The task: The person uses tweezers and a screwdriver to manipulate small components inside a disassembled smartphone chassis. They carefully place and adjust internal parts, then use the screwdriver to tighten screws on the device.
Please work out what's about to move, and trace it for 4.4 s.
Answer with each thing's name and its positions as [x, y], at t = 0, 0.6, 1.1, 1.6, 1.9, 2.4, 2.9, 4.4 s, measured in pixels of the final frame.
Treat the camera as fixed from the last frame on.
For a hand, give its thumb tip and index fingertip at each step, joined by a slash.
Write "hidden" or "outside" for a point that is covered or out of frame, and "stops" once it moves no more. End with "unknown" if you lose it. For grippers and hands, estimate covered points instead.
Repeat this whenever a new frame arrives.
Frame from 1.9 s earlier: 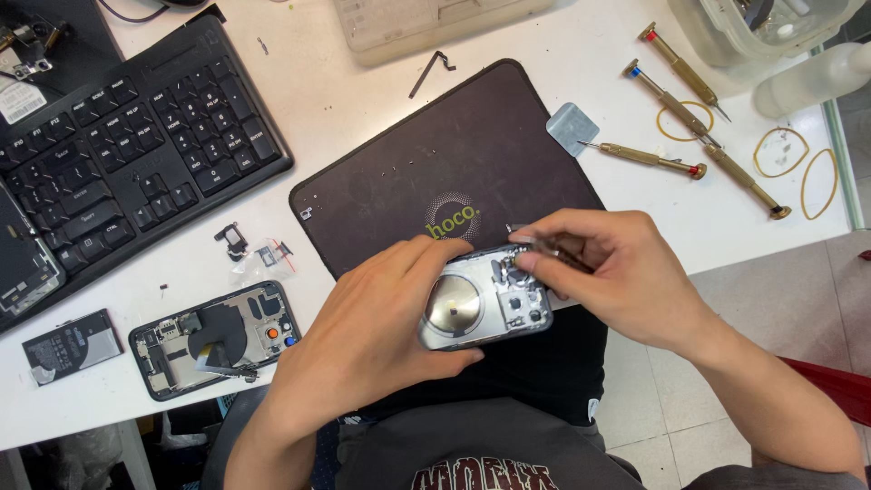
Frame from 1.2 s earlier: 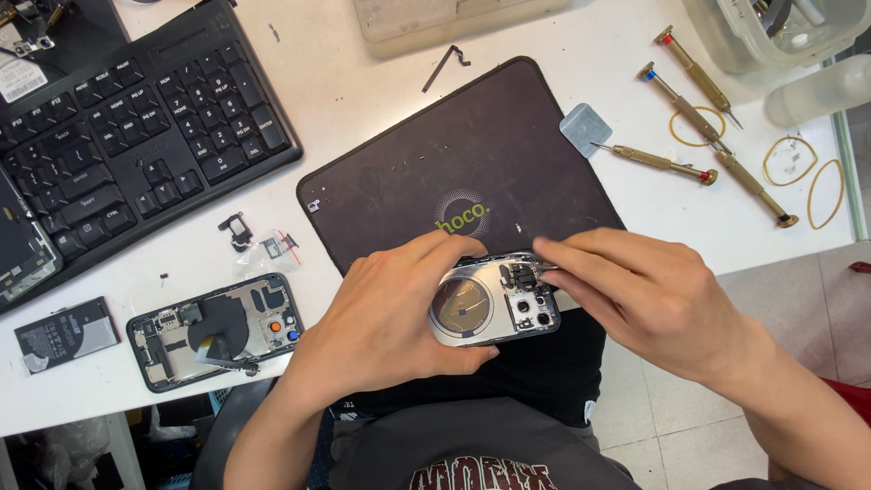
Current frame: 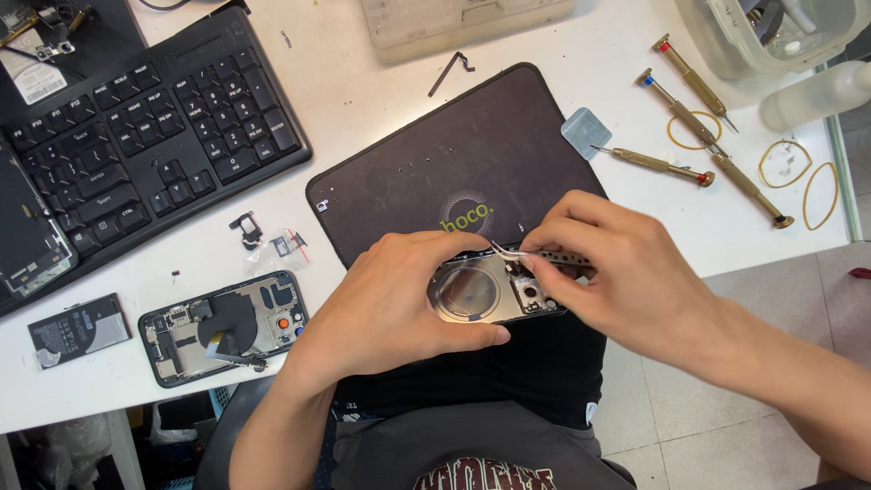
curved metal tweezers: [544, 257] [548, 261] [544, 259] [539, 256] [535, 263] [537, 266] [522, 246] [543, 205]
left hand: [500, 342]/[484, 255] [494, 332]/[481, 252] [494, 335]/[484, 259] [495, 335]/[484, 259] [490, 338]/[482, 254] [493, 341]/[487, 254] [488, 353]/[459, 248] [484, 355]/[457, 236]
right hand: [528, 265]/[528, 246] [528, 268]/[525, 253] [525, 266]/[523, 256] [525, 262]/[526, 254] [525, 277]/[529, 261] [526, 278]/[530, 266] [491, 266]/[491, 245] [526, 221]/[535, 208]

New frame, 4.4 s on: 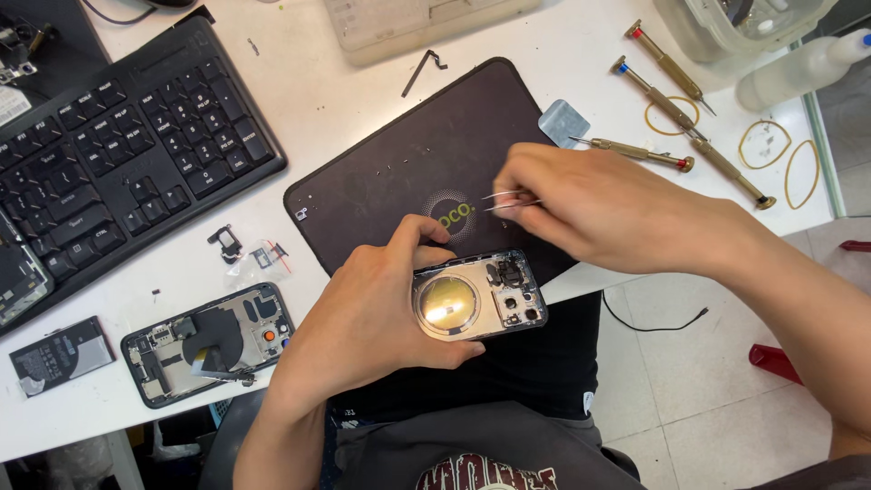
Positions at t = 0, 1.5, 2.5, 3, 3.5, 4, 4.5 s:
silver phone chassis with shiny round plate: [478, 297] outside outside hidden hidden hidden hidden
dark phone chassis with black coil and flex cable: [207, 344] [207, 344] [222, 324] [287, 334] [408, 297] [410, 291] [414, 291]
curved metal tweezers: [524, 199] hidden [613, 134] [620, 150] [470, 275] [458, 257] [459, 259]
left hand: [472, 354]/[439, 235] outside [228, 398]/[177, 288] [285, 386]/[258, 286] [417, 349]/[391, 258] [417, 336]/[400, 253] [418, 336]/[404, 255]
right hand: [508, 215]/[517, 202] [597, 170]/[590, 162] [603, 157]/[607, 132] [610, 148]/[610, 128] [458, 287]/[447, 262] [451, 270]/[436, 250] [449, 272]/[436, 249]

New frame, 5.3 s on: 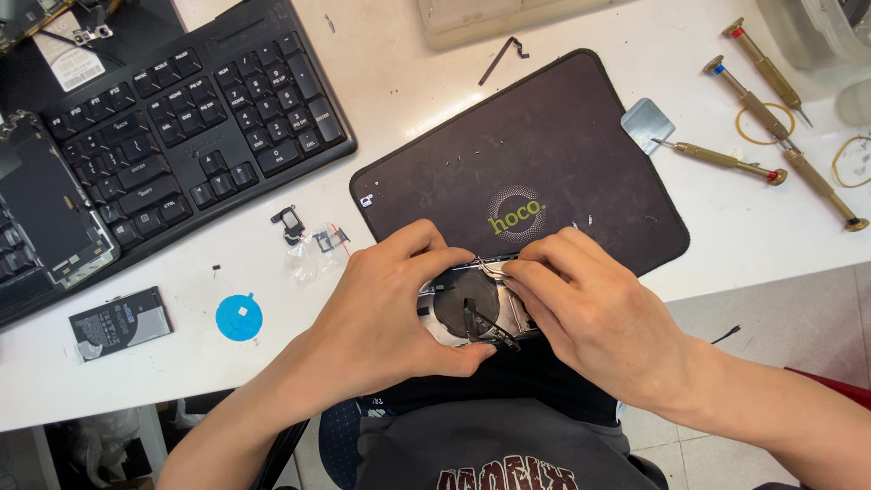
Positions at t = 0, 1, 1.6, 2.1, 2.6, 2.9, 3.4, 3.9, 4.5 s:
dark phone chassis with black coil and flex cable: [475, 302] [476, 305] [491, 312] [493, 309] stops
curved metal tweezers: [525, 283] [529, 286] [540, 273] [538, 283] [568, 289] [568, 294] [571, 297] [579, 293] [549, 285]
left hand: [483, 355]/[471, 266] [478, 366]/[469, 263] [479, 368]/[486, 255] [483, 368]/[479, 268] [484, 368]/[481, 297] [487, 368]/[473, 317] [491, 370]/[487, 292] [490, 365]/[496, 300] [491, 364]/[498, 305]
right hand: [516, 295]/[508, 270] [515, 300]/[515, 284] [520, 288]/[515, 257] [518, 287]/[512, 267] [537, 293]/[533, 269] [534, 298]/[542, 277] [541, 290]/[545, 279] [549, 310]/[538, 271] [538, 293]/[535, 269]

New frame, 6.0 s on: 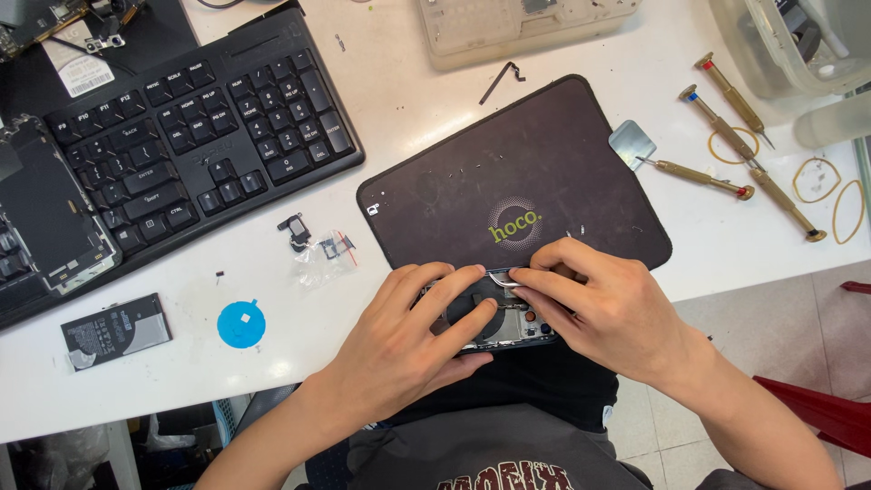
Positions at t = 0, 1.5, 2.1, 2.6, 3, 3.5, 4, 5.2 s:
curved metal tweezers: [536, 287] [541, 287] [540, 288] [533, 285] [513, 283] [504, 289] [506, 289] [603, 269]
left hand: [487, 365]/[489, 307] [487, 367]/[488, 306] [487, 365]/[486, 307] [486, 365]/[488, 308] [485, 365]/[483, 314] [485, 368]/[480, 318] [487, 368]/[481, 315] [486, 363]/[491, 279]
right hand: [523, 298]/[517, 275] [521, 301]/[516, 275] [517, 301]/[514, 275] [513, 297]/[511, 265] [499, 290]/[493, 270] [511, 287]/[492, 266] [497, 289]/[495, 269] [588, 285]/[587, 267]

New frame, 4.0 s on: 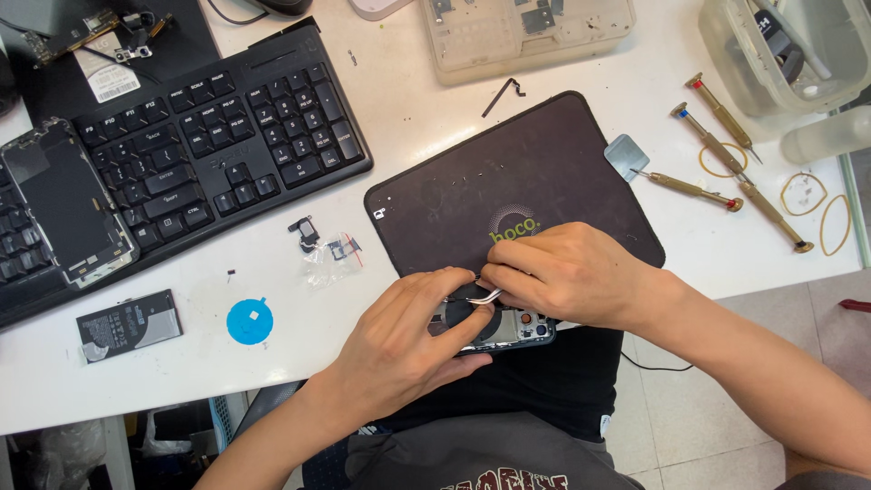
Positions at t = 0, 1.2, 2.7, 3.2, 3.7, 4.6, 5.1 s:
curved metal tweezers: [508, 289] [600, 272] [545, 295] [552, 298] [535, 320] [549, 296] [547, 297]
left hand: [488, 365]/[483, 313] [487, 362]/[493, 279] [486, 369]/[494, 281] [487, 367]/[494, 282] [486, 367]/[502, 293] [491, 367]/[502, 305] [489, 367]/[501, 308]
right hand: [499, 289]/[497, 270] [586, 287]/[586, 270] [523, 299]/[523, 284] [531, 302]/[532, 283] [528, 335]/[531, 311] [532, 311]/[527, 287] [531, 306]/[528, 287]

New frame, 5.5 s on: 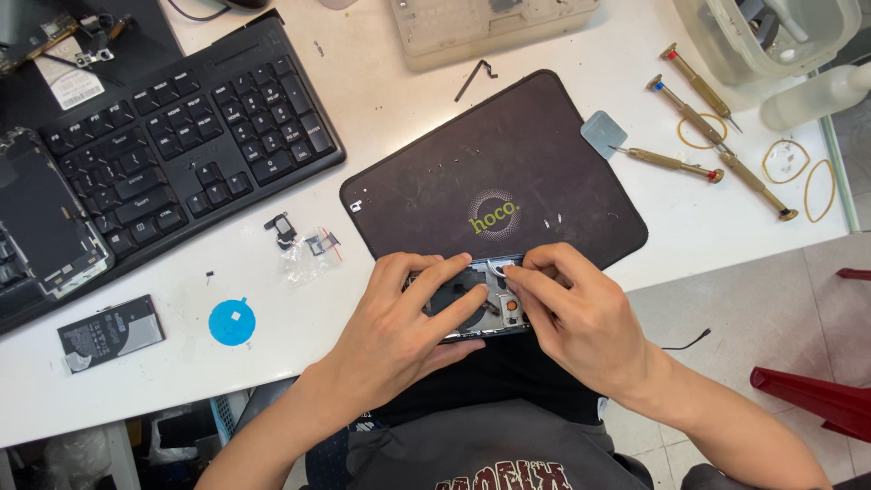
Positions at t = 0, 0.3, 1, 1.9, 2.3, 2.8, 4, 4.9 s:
curved metal tweezers: [528, 279] [539, 280] [532, 275] [530, 277] [535, 289] [528, 260] [629, 259] [629, 199]
left hand: [476, 351]/[482, 294] [474, 351]/[484, 259] [489, 347]/[481, 256] [489, 346]/[482, 256] [487, 350]/[480, 252] [483, 352]/[473, 280] [485, 347]/[470, 279] [491, 347]/[471, 289]
right hand: [517, 286]/[509, 270] [520, 282]/[516, 266] [518, 285]/[509, 266] [518, 288]/[505, 266] [521, 298]/[511, 272] [502, 272]/[494, 248] [589, 264]/[594, 254] [629, 209]/[621, 182]

